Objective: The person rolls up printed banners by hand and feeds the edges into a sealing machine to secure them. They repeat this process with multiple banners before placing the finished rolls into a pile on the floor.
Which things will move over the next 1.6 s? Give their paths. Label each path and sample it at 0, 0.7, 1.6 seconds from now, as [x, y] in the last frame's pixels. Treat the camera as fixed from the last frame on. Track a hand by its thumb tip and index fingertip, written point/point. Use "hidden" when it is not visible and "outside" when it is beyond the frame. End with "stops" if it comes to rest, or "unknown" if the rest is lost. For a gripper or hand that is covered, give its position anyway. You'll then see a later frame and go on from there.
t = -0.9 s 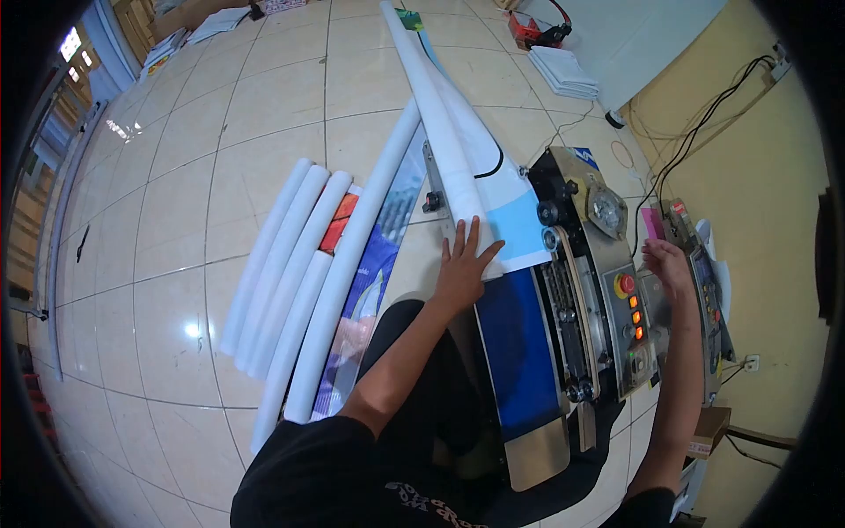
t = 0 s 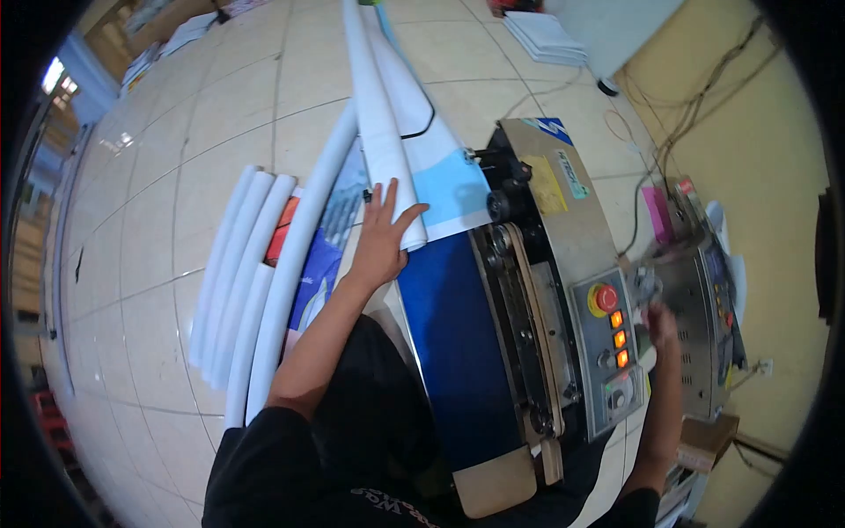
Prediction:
rolled white banner with light blue and green print: [389, 132] [373, 89] [311, 86]
left hand: [390, 242]/[422, 205] [387, 197]/[412, 167] [204, 259]/[196, 244]
right hand: [653, 304]/[650, 306] [648, 338]/[649, 344] [660, 518]/[669, 511]

